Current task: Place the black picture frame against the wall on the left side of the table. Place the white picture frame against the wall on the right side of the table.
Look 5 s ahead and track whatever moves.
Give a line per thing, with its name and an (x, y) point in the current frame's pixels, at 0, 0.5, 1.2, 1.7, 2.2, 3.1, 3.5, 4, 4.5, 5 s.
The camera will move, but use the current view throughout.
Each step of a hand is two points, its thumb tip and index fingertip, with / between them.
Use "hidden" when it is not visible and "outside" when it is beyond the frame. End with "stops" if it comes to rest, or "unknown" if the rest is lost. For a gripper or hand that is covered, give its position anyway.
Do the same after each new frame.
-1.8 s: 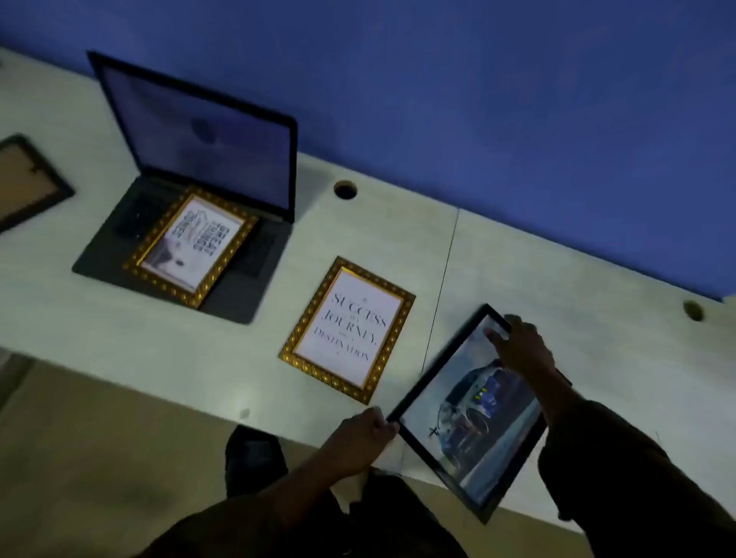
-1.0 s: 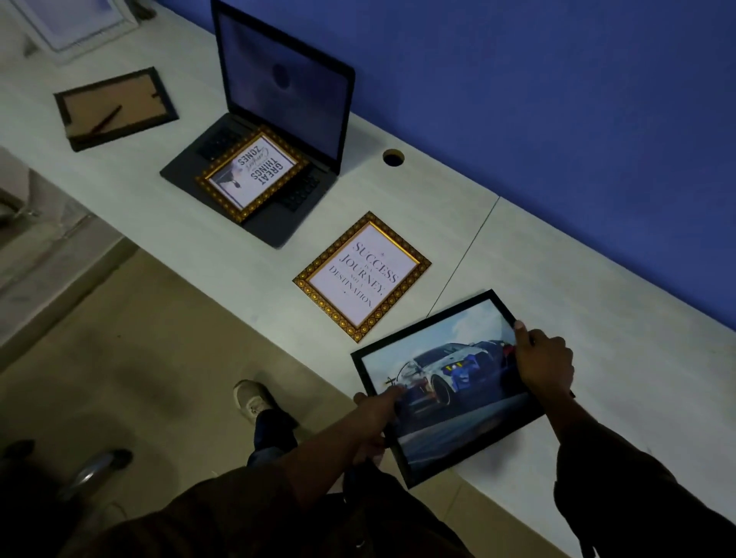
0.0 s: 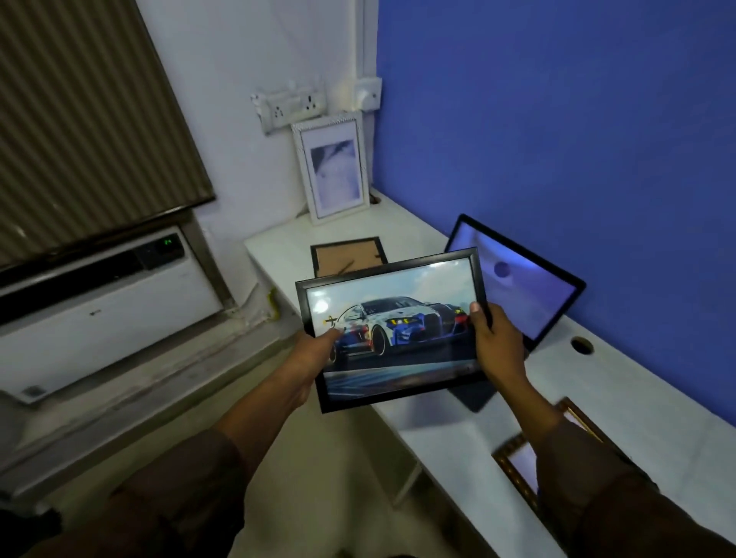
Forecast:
black frame with car picture: (397, 329) (364, 252) (394, 199) (428, 205) (443, 224) (439, 205) (430, 198) stops
white patterned "Small Steps" frame: (333, 168) (333, 168) (333, 168) (333, 168) (333, 168) (333, 168) (333, 168) (334, 181) (333, 182) (362, 169)
left hand: (340, 327)/(331, 333) (316, 234)/(304, 240) (344, 154)/(338, 144) (386, 157)/(385, 154) (413, 173)/(409, 172) (387, 197)/(371, 195) (331, 185)/(319, 186) (310, 174)/(305, 173) (302, 182)/(300, 180) (324, 143)/(325, 144)
right hand: (477, 301)/(471, 310) (433, 214)/(428, 221) (420, 162)/(435, 167) (450, 166)/(455, 177) (461, 191)/(467, 201) (447, 173)/(471, 165) (385, 160)/(402, 153) (356, 149)/(368, 144) (354, 157)/(364, 144) (398, 142)/(399, 131)

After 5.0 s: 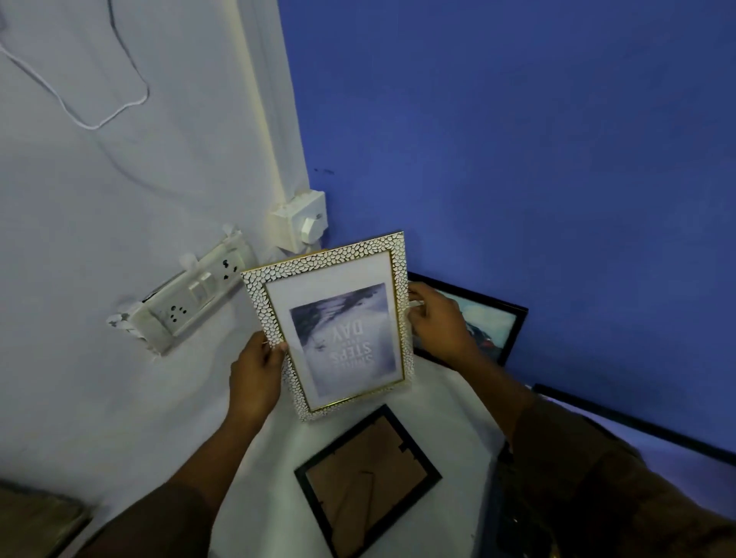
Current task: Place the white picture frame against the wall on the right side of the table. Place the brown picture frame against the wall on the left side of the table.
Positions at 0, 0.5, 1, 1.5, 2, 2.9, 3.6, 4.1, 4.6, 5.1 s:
white patterned "Small Steps" frame: (338, 328) (531, 407) outside outside outside outside outside outside stops
left hand: (282, 343)/(282, 337) (461, 379)/(464, 363) outside outside outside outside outside outside outside outside
right hand: (409, 308)/(400, 287) (658, 392)/(653, 393) outside outside unknown

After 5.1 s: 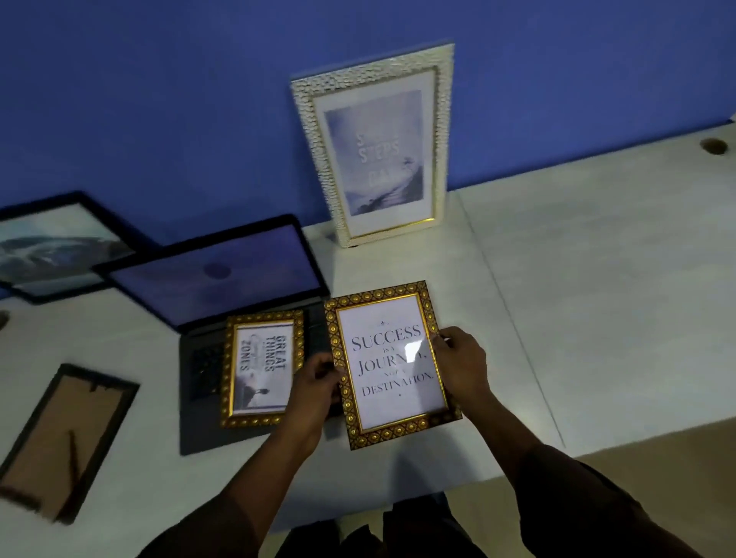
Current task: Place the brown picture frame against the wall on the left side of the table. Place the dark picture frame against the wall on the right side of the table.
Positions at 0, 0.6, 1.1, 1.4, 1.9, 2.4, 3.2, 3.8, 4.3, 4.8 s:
brown-gold "Success" frame: (390, 364) (72, 418) outside outside outside outside outside stops
dark "Stay Focused" frame: (69, 442) (69, 442) (69, 442) (69, 442) (69, 442) (69, 442) (70, 441) (26, 445) outside (1, 532)
left hand: (341, 373)/(345, 365) outside outside outside outside outside outside outside outside outside
right hand: (435, 333)/(432, 339) (90, 374)/(91, 391) outside outside outside outside (68, 411)/(98, 375) (1, 422)/(21, 413) outside outside

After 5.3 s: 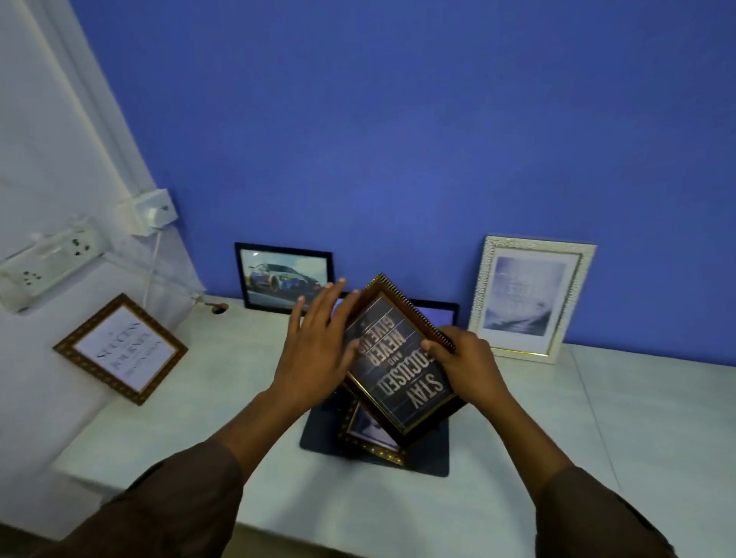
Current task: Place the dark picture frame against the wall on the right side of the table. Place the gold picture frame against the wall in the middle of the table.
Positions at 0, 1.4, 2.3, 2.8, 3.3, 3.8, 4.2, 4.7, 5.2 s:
dark "Stay Focused" frame: (394, 360) (483, 373) (547, 355) (543, 380) (550, 387) stops
gold "Great Things" frame: (374, 431) (374, 431) (374, 431) (374, 431) (374, 431) (374, 431) (374, 431) (385, 417) (382, 413)
left hand: (361, 338)/(353, 289) (460, 344)/(461, 344) (526, 335)/(531, 348) (544, 348)/(533, 355) (553, 355)/(534, 358) (502, 388)/(473, 370) (408, 385)/(391, 378) (366, 401)/(362, 409) (355, 384)/(337, 378)
right hand: (424, 339)/(428, 346) (487, 326)/(491, 310) (606, 317)/(586, 335) (604, 361)/(572, 364) (607, 377)/(580, 378) (608, 407)/(589, 425) (488, 392)/(478, 407) (401, 401)/(407, 403) (395, 388)/(391, 376)

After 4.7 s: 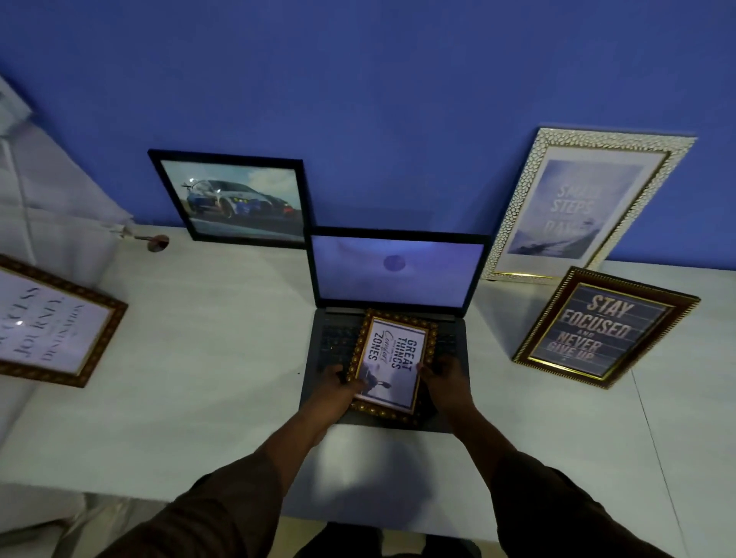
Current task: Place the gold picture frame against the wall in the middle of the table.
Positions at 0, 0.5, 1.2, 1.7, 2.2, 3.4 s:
gold "Great Things" frame: (391, 366) (391, 370) (326, 376) (276, 388) (219, 333) (202, 325)
left hand: (376, 372)/(369, 375) (361, 356)/(334, 342) (255, 395)/(280, 392) (171, 415)/(249, 396) (102, 339)/(170, 331) (127, 334)/(149, 337)
right hand: (417, 363)/(421, 358) (416, 363)/(410, 349) (376, 349)/(361, 354) (304, 325)/(289, 341) (227, 276)/(222, 293) (207, 265)/(207, 277)

